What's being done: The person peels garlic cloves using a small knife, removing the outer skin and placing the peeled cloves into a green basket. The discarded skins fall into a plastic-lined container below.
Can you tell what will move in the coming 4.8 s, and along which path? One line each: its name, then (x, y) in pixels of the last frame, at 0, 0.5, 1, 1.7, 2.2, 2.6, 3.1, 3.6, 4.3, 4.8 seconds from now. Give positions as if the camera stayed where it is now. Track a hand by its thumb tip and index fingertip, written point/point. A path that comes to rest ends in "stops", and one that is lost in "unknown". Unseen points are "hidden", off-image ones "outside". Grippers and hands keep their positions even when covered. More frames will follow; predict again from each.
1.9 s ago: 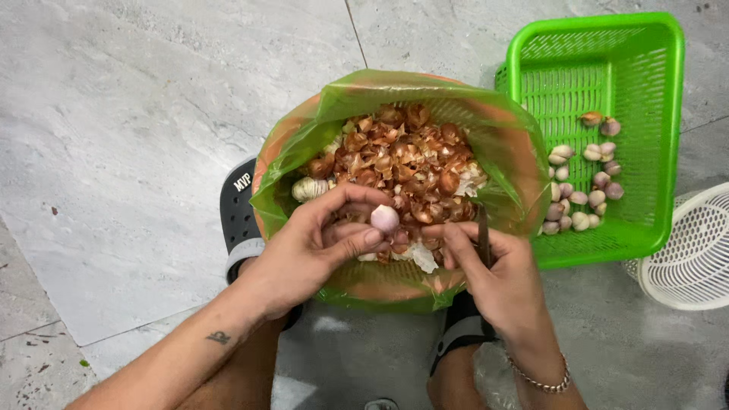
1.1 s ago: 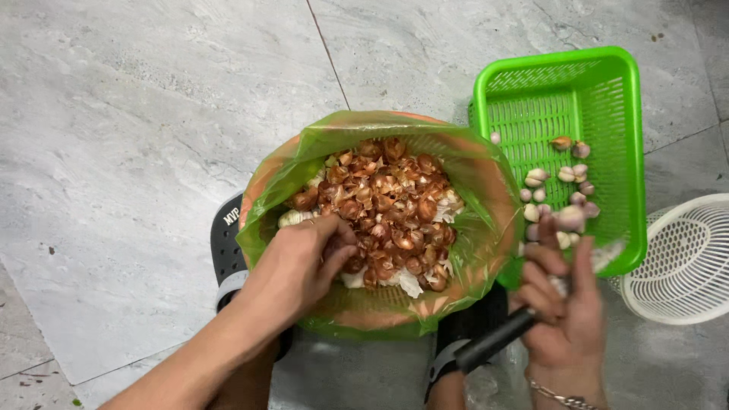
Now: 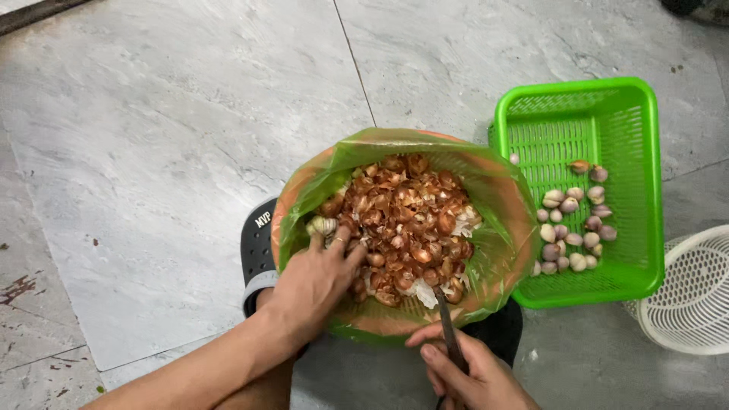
small black-handled knife: (453, 345) (463, 329) (488, 319) (461, 293) (459, 291) (466, 293) (461, 290) (431, 286) (426, 288) (416, 277)
bunch of brown shallots: hidden (324, 204) (408, 294) (384, 264) (388, 262) (362, 256) (363, 261) (365, 257) (375, 284) (373, 280)
small round shallot: hidden hidden (426, 279) (426, 256) (413, 268) (426, 270) (404, 257) (404, 248) (397, 247) (392, 242)
left hand: (329, 269)/(359, 240) (326, 213)/(330, 188) (396, 298)/(407, 286) (380, 253)/(399, 251) (394, 247)/(402, 263) (392, 245)/(399, 250) (401, 259)/(405, 255) (393, 247)/(402, 252) (384, 241)/(390, 258) (377, 236)/(383, 246)
right hand: (424, 344)/(405, 344) (431, 325)/(413, 320) (448, 291)/(425, 275) (431, 265)/(404, 252) (417, 274)/(420, 266) (435, 269)/(422, 263) (470, 246)/(425, 226) (416, 287)/(416, 230) (407, 289)/(405, 235) (403, 280)/(400, 232)

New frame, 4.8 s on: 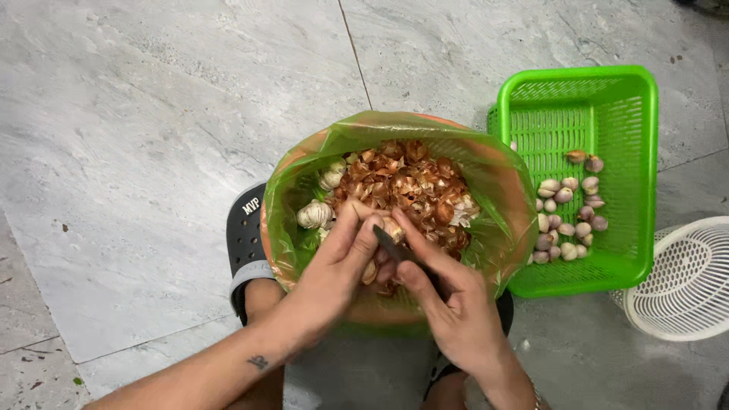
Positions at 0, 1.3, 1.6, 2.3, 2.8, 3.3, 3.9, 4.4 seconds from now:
small black-handled knife: (417, 266) (437, 282) (434, 283) (439, 262) (437, 281) (440, 285) (445, 285) (446, 289)
bunch of brown shallots: (370, 270) (354, 251) (352, 254) (339, 245) (338, 244) (339, 245) stops
small round shallot: (391, 229) (391, 235) (392, 238) (388, 240) (388, 239) (389, 243) (392, 245) (400, 245)
left hand: (375, 223)/(381, 234) (395, 245)/(401, 233) (383, 240)/(408, 227) (377, 237)/(393, 227) (378, 233)/(385, 234) (381, 236)/(387, 240) (386, 243)/(391, 234) (385, 240)/(404, 225)
right hand: (403, 269)/(399, 218) (422, 267)/(410, 222) (429, 266)/(404, 233) (441, 267)/(441, 207) (426, 283)/(408, 231) (428, 287)/(405, 240) (427, 276)/(411, 237) (423, 291)/(413, 235)

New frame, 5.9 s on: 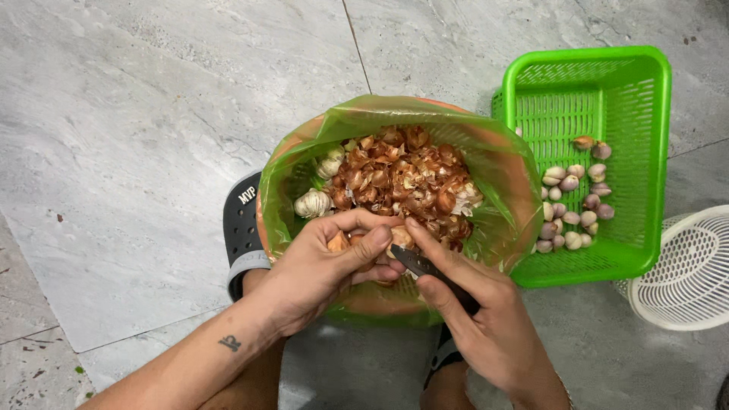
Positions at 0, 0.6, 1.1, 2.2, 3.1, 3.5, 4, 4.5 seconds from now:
left hand: (383, 236)/(400, 227) (382, 238)/(399, 236) (384, 244)/(405, 215) (386, 253)/(388, 233) (390, 250)/(405, 220) (391, 253)/(396, 220) (387, 255)/(384, 228) (390, 255)/(385, 233)
right hand: (421, 284)/(409, 229) (427, 278)/(411, 236) (429, 280)/(423, 223) (415, 282)/(400, 239) (446, 260)/(431, 215) (425, 275)/(420, 216) (425, 276)/(413, 228) (425, 266)/(411, 226)

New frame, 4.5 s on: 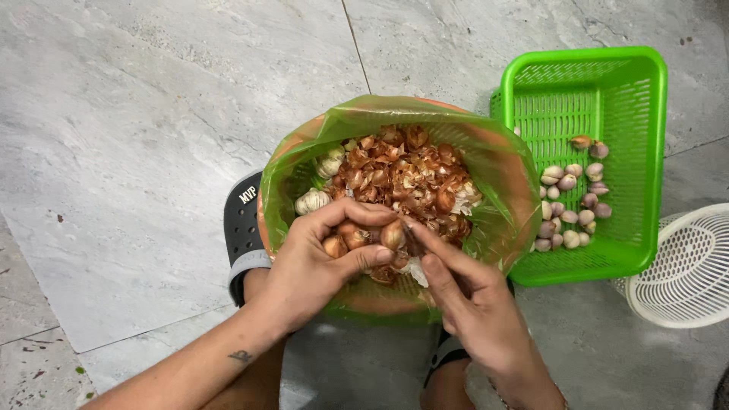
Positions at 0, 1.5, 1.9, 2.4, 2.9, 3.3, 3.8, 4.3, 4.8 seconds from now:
small black-handled knife: (437, 271) (446, 277) (448, 276) (441, 279) (446, 275) (442, 279) (446, 276) (453, 276) (439, 281)
small round shallot: (393, 235) (403, 243) (400, 248) (396, 243) (397, 247) (401, 246) (400, 247) (394, 241) (392, 242)
left hand: (390, 255)/(385, 233) (392, 254)/(398, 228) (390, 254)/(403, 236) (395, 264)/(393, 237) (393, 261)/(396, 238) (396, 259)/(398, 239) (395, 260)/(404, 232) (399, 257)/(400, 232) (397, 265)/(393, 237)
right hand: (425, 266)/(411, 226) (425, 279)/(414, 226) (432, 276)/(418, 240) (420, 279)/(409, 226) (434, 270)/(415, 231) (422, 278)/(411, 228) (440, 267)/(422, 228) (443, 262)/(428, 223) (420, 278)/(404, 235)

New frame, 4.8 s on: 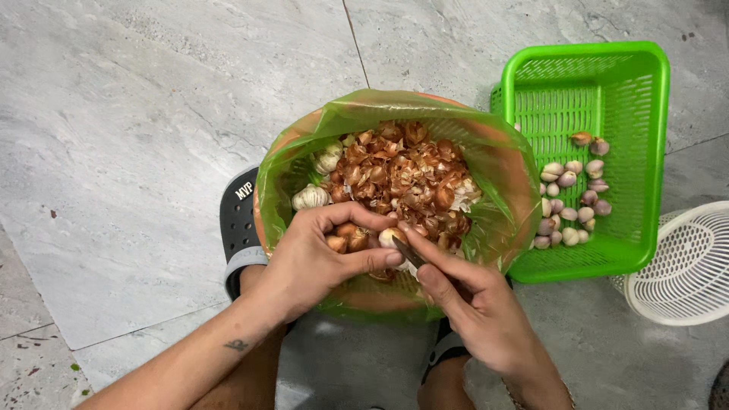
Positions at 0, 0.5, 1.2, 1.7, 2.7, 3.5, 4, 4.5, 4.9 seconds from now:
left hand: (397, 261)/(392, 232) (395, 252)/(398, 216) (396, 261)/(396, 222) (395, 258)/(394, 232) (393, 254)/(392, 214) (391, 253)/(395, 218) (394, 262)/(384, 240) (393, 259)/(392, 228) (393, 253)/(395, 225)
right hand: (420, 274)/(403, 230) (439, 256)/(425, 218) (418, 278)/(415, 215) (431, 265)/(417, 227) (428, 266)/(416, 223) (432, 262)/(420, 227) (416, 276)/(403, 235) (428, 266)/(408, 229) (419, 272)/(410, 220)

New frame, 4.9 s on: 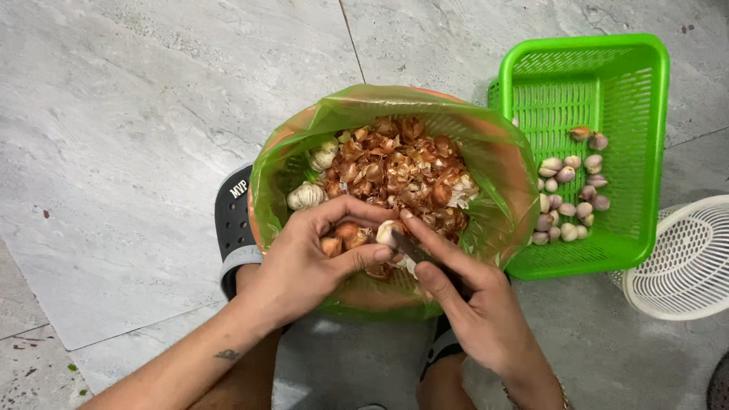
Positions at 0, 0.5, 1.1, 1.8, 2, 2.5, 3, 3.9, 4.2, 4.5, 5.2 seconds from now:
small black-handled knife: (437, 270) (438, 272) (442, 265) (446, 269) (454, 253) (477, 248) (458, 265) (458, 266) (473, 262) (432, 288) (463, 270)
bunch of brown shallots: (343, 240) (346, 241) (349, 238) (349, 245) (350, 242) (348, 243) (359, 248) (356, 243) (363, 238) (377, 227) (373, 248)
small round shallot: (388, 233) (391, 238) (391, 235) (397, 245) (394, 245) (394, 235) (410, 253) (566, 191) stops
brown unpeeled shallot: hidden hidden hidden hidden hidden hidden hidden (400, 250) (419, 233) (376, 269) (401, 253)
left hand: (389, 251)/(391, 222) (390, 256)/(387, 234) (395, 255)/(401, 221) (394, 261)/(400, 235) (392, 256)/(400, 225) (389, 248)/(399, 226) (403, 254)/(409, 249) (402, 262)/(398, 240) (372, 219)/(392, 211) (373, 207)/(382, 227) (409, 251)/(398, 256)
right hand: (416, 270)/(406, 217) (419, 272)/(406, 224) (435, 261)/(419, 224) (424, 267)/(412, 222) (445, 250)/(427, 210) (436, 235)/(436, 255) (408, 271)/(411, 231) (401, 278)/(406, 244) (417, 257)/(424, 228) (381, 289)/(386, 254) (402, 274)/(410, 228)

